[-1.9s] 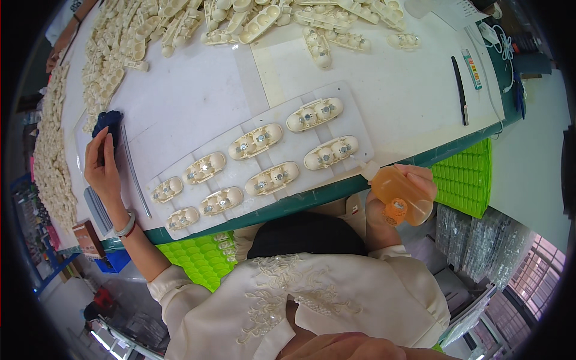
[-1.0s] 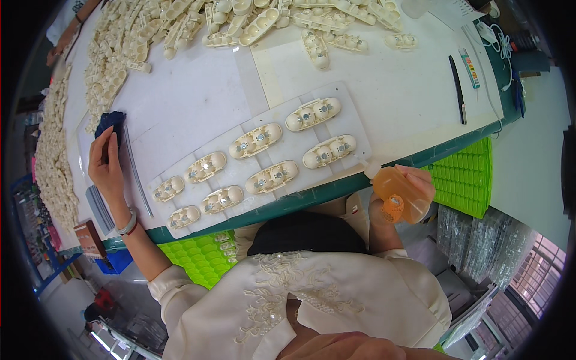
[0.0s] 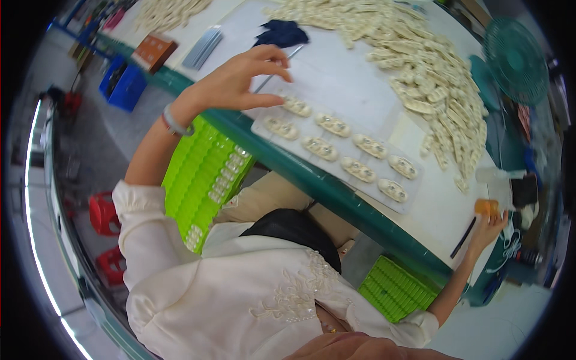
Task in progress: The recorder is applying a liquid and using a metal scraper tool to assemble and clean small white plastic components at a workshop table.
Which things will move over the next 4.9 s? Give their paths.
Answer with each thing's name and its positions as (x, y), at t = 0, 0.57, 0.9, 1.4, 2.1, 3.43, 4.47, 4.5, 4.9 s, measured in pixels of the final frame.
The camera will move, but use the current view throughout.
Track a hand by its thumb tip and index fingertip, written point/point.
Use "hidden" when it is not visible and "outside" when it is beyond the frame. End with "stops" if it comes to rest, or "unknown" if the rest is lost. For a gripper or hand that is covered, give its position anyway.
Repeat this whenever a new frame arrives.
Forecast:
white oval plastic component: (295, 105) (284, 104) (287, 84) (167, 211) (204, 227) hidden hidden hidden (191, 228)
white oval plastic component: (392, 190) (392, 190) (395, 189) (203, 189) (206, 209) stops
white oval plastic component: (282, 128) (282, 128) (282, 128) (282, 128) (282, 128) (282, 128) (286, 129) (284, 128) (171, 178)
white oval plastic component: (358, 169) (358, 169) (358, 169) (358, 169) (358, 169) (358, 169) (372, 163) (372, 162) (216, 198)
left hand: (275, 103)/(286, 81) (274, 112)/(283, 97) (279, 92)/(284, 72) (172, 220)/(169, 215) (215, 229)/(197, 225) (213, 200)/(209, 197) (280, 125)/(284, 113) (278, 125)/(282, 112) (178, 185)/(175, 177)
right hand: (487, 209)/(504, 210) (414, 213)/(432, 193) (406, 199)/(413, 186) (220, 193)/(223, 182) (226, 203)/(238, 192) (363, 199)/(371, 187) (383, 177)/(385, 160) (383, 176)/(389, 157) (224, 205)/(224, 187)

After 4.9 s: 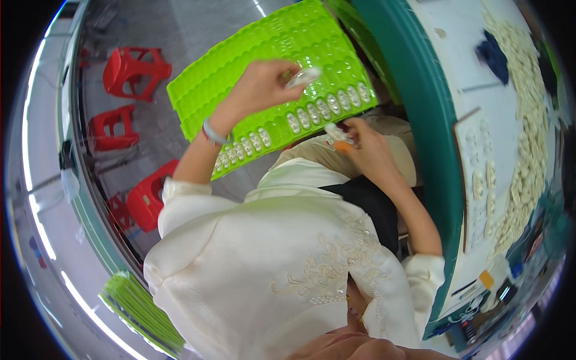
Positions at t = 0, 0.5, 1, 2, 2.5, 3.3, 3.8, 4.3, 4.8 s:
white oval plastic component: (304, 78) (269, 138) hidden hidden (269, 134) stops
white oval plastic component: (337, 133) (281, 125) hidden hidden (278, 130) stops
white oval plastic component: (491, 174) (491, 174) (489, 175) (488, 178) (335, 4) (204, 141) hidden hidden hidden
white oval plastic component: (489, 229) hidden hidden (504, 255) (362, 94) (363, 71) (352, 68) stops
white oval plastic component: (478, 184) (478, 184) (478, 184) (478, 184) (478, 184) (478, 184) (478, 184) (474, 184) (429, 42)
white oval plastic component: (491, 205) (491, 205) (491, 205) (491, 205) (491, 205) (491, 202) (491, 200) (487, 200) (422, 172)
left hand: (301, 89)/(297, 75) (276, 147)/(267, 140) (287, 131)/(263, 112) (478, 173)/(486, 165) (328, 20)/(329, 16) (210, 143)/(200, 146) (368, 84)/(379, 58) (464, 175)/(472, 166) (416, 57)/(423, 35)
right hand: (339, 145)/(348, 125) (283, 134)/(292, 118) (386, 174)/(391, 170) (490, 258)/(501, 254) (366, 105)/(371, 94) (375, 86)/(379, 82) (478, 208)/(495, 203) (483, 211)/(491, 200) (419, 184)/(434, 169)

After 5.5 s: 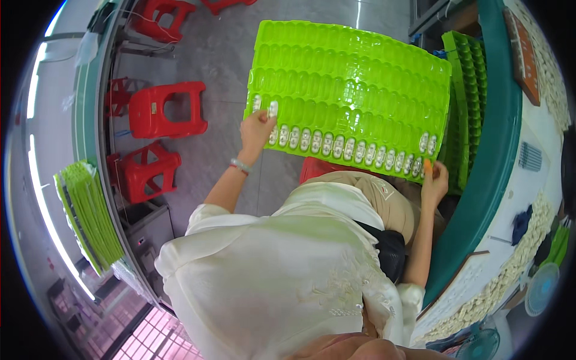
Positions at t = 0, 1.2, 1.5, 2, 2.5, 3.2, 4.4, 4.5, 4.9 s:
heap of white plastic components: (508, 279) (508, 279) (508, 279) (508, 244) (488, 266) (480, 282) (491, 289) (493, 294) (488, 298)
left hand: (273, 120)/(265, 115) (513, 276)/(517, 264) (552, 203)/(553, 185) (545, 205)/(545, 189) (522, 267)/(524, 252) (496, 309)/(504, 301) (521, 205)/(539, 178) (521, 210)/(535, 191) (494, 253)/(503, 254)
right hand: (426, 164)/(434, 165) (439, 317)/(447, 328) (470, 307)/(478, 315) (525, 248)/(528, 249) (508, 271)/(505, 275) (479, 311)/(477, 312) (501, 271)/(498, 275) (501, 273)/(497, 278) (487, 290)/(487, 295)

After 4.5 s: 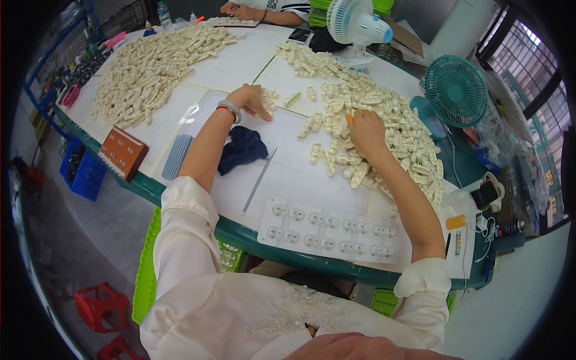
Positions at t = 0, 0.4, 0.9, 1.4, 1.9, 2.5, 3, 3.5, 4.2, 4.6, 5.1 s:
heap of white plastic components: (378, 121) (383, 133) (396, 145) (382, 159) stops
white oval plastic component: hidden hidden hidden (318, 193) (292, 213) stops
white oval plastic component: hidden hidden hidden (379, 206) (339, 213) (324, 219) stops
white oval plastic component: hidden hidden hidden hidden hidden (375, 218) (355, 222) stops
white oval plastic component: hidden hidden hidden hidden hidden hidden hidden hidden (279, 235) (291, 233) (284, 235)
left hand: (269, 119)/(259, 92) (321, 146)/(331, 122) (347, 157)/(355, 143) (309, 197)/(315, 191) (303, 218)/(313, 195) (308, 212)/(319, 192) (287, 212)/(293, 192) (329, 181)/(332, 158) (279, 244)/(294, 231) (282, 239)/(299, 227) (280, 240)/(293, 224)
right hand: (350, 119)/(358, 121) (367, 140)/(376, 136) (372, 169)/(366, 155) (370, 216)/(372, 197) (349, 223)/(351, 210) (377, 224)/(373, 204) (358, 226)/(361, 217) (360, 185)/(367, 177) (381, 238)/(385, 220) (390, 229)/(394, 211) (367, 211)/(369, 190)

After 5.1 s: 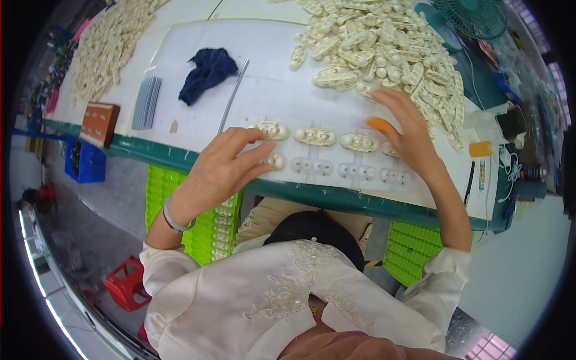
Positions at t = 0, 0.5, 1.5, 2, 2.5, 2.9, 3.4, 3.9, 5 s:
clear needle-tip squeeze bottle: (476, 121) (476, 121) (476, 121) (476, 121) (476, 121) (476, 121) (481, 118) (472, 142) (454, 190)
white oval plastic component: (298, 57) (299, 46) (320, 167) stops
white oval plastic component: (337, 77) (379, 77) (361, 170) (357, 173) stops
white oval plastic component: hidden (399, 57) (400, 135) (396, 177) stops
left hand: (263, 169)/(274, 146) (294, 59)/(299, 45) (305, 177)/(321, 159) (312, 180)/(331, 156) (305, 179)/(326, 159) (303, 176)/(325, 152) (309, 177)/(336, 156) (394, 160)/(402, 140) (380, 144)/(386, 124)
right hand: (374, 125)/(375, 97) (395, 68)/(392, 58) (373, 182)/(371, 159) (404, 174)/(406, 164) (463, 199)/(465, 192) (477, 164)/(496, 157) (469, 110)/(488, 118) (458, 144)/(476, 135) (456, 193)/(453, 169)

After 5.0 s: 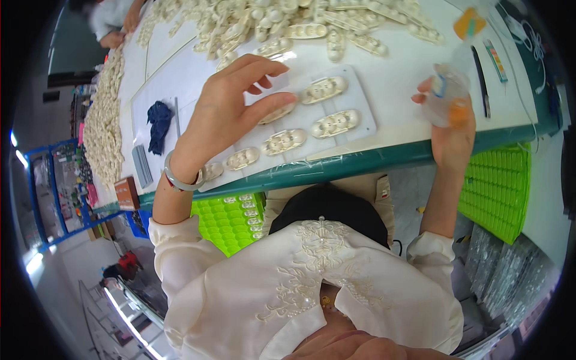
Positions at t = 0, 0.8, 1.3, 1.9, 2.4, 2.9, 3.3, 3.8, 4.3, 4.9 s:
clear needle-tip squeeze bottle: (445, 97) (408, 40) (212, 111) (208, 131) (202, 135) (200, 136) (198, 135) (193, 142) (220, 139) (233, 138)
left hand: (286, 101)/(282, 75) (172, 132)/(168, 122) (179, 111)/(175, 107) (177, 112)/(173, 109) (179, 112)/(174, 109) stops
right hand: (451, 101)/(437, 68) (443, 19)/(386, 4) (206, 112)/(228, 75) (219, 130)/(215, 101) (217, 134)/(208, 108) (212, 132)/(205, 111) (208, 134)/(208, 109) (197, 153)/(211, 109) (231, 143)/(235, 110) (241, 132)/(268, 102)

